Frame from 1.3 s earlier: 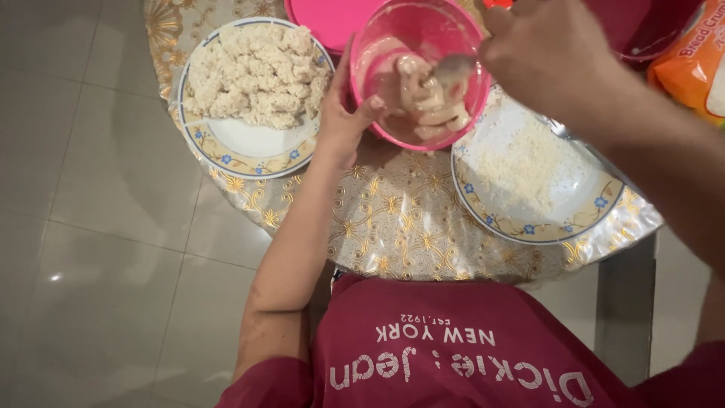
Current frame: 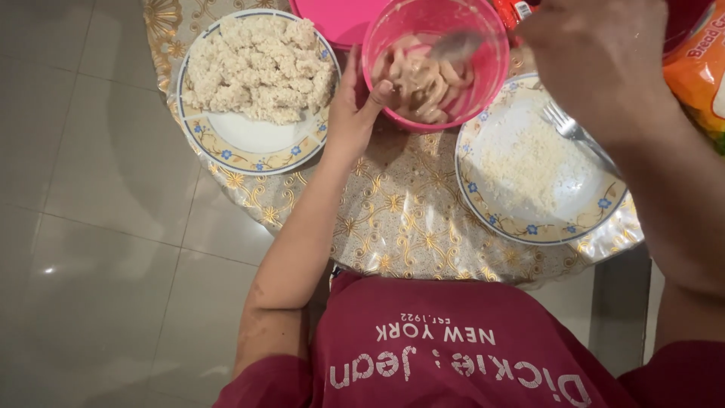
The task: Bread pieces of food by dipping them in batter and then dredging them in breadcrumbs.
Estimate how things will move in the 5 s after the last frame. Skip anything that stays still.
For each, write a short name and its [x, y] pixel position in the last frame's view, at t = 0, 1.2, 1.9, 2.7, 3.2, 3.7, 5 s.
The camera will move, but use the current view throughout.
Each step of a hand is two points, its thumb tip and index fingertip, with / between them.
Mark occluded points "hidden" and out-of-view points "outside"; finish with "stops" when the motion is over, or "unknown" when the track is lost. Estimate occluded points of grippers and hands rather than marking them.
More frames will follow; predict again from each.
pink bowl of battered food: [435, 61] [465, 58] stops
metal spoon: [470, 43] [526, 67] stops
left hand: [389, 85]/[355, 44] outside outside outside [517, 7]/outside [522, 33]/outside [472, 108]/[466, 81]
right hand: [538, 46]/[516, 47] outside outside outside [582, 19]/outside [578, 32]/[582, 33] [503, 144]/[509, 110]

